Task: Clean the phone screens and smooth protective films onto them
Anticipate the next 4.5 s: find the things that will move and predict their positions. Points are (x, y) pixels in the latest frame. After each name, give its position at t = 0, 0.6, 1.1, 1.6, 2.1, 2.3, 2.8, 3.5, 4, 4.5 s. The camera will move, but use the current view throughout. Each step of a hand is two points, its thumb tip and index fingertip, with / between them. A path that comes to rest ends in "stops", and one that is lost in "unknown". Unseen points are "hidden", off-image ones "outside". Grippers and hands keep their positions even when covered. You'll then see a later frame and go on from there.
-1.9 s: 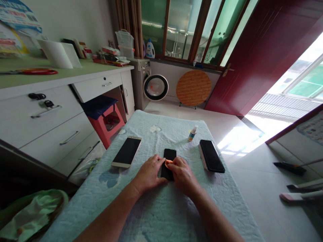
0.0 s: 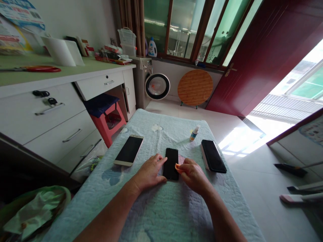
small orange cleaning cloth: (178, 167) (165, 171) (173, 174) (171, 169) (176, 153) (178, 150) (180, 151) (175, 158) (178, 151) (168, 146)
right hand: (180, 170)/(179, 177) (171, 177)/(165, 181) (176, 175)/(173, 181) (178, 175)/(173, 178) (177, 159)/(173, 157) (178, 158)/(175, 153) (180, 156)/(176, 153) (179, 165)/(173, 163) (178, 155)/(175, 154) (169, 152)/(166, 153)

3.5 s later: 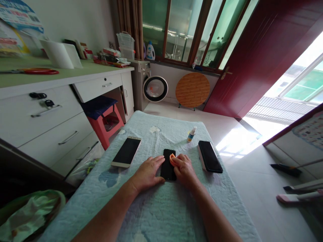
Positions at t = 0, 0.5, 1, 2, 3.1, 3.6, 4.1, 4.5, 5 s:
small orange cleaning cloth: (172, 159) (175, 152) (165, 147) (165, 148) (174, 151) (176, 149) (168, 148) (162, 149) (171, 149)
right hand: (176, 166)/(170, 164) (176, 156)/(173, 156) (167, 153)/(164, 154) (165, 153)/(164, 153) (175, 150)/(172, 148) (177, 152)/(173, 153) (171, 150)/(165, 150) (165, 153)/(159, 154) (175, 153)/(169, 153)

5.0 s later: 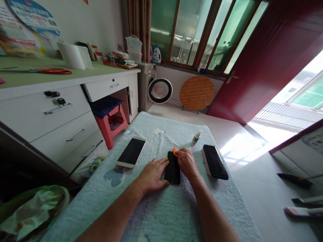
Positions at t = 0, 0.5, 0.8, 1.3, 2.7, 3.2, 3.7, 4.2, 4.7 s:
small orange cleaning cloth: (175, 151) (175, 151) (172, 151) (170, 164) (169, 151) (171, 163) (170, 170) (179, 152) (169, 163)
left hand: (168, 184)/(172, 163) (168, 183)/(172, 162) (167, 183)/(172, 157) (167, 183)/(170, 155) stops
right hand: (179, 156)/(173, 156) (180, 155)/(174, 152) (175, 156)/(168, 156) (175, 165)/(165, 167) (173, 156)/(166, 155) (172, 164)/(163, 163) (171, 172)/(163, 172) (183, 155)/(177, 152) (176, 167)/(168, 168)

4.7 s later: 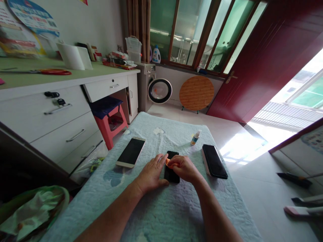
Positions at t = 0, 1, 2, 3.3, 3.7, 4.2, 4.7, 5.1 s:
small orange cleaning cloth: (169, 163) (179, 153) (172, 169) (170, 171) (168, 177) (172, 176) (175, 179) (176, 175)
left hand: (167, 184)/(168, 156) (166, 183)/(168, 159) (168, 184)/(171, 163) stops
right hand: (176, 167)/(167, 168) (184, 154)/(180, 152) (176, 172)/(168, 173) (170, 172)/(165, 174) (170, 180)/(164, 180) (174, 178)/(169, 178) (177, 181)/(173, 187) (178, 177)/(175, 180)

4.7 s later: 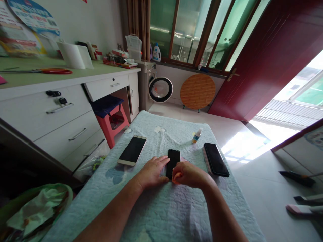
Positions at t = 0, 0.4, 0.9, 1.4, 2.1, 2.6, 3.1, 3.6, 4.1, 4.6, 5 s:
small orange cleaning cloth: (176, 177) (177, 174) (174, 176) (184, 173) (180, 162) (181, 163) (176, 166) (171, 166) (172, 174) (177, 176) (179, 177)
right hand: (178, 179)/(174, 185) (179, 175)/(176, 178) (176, 179)/(176, 180) (186, 175)/(185, 177) (180, 160)/(181, 164) (181, 164)/(181, 166) (176, 165)/(177, 169) (171, 165)/(171, 169) (171, 173)/(173, 178) (176, 175)/(180, 177) (180, 179)/(178, 179)

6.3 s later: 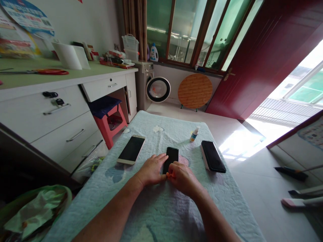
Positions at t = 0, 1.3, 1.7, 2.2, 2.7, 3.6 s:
small orange cleaning cloth: (171, 175) (171, 177) (175, 177) (180, 177) (181, 178) (178, 174)
right hand: (170, 175)/(171, 176) (171, 177)/(173, 178) (175, 176)/(177, 178) (181, 175)/(180, 173) (181, 179)/(179, 178) (178, 174)/(178, 176)

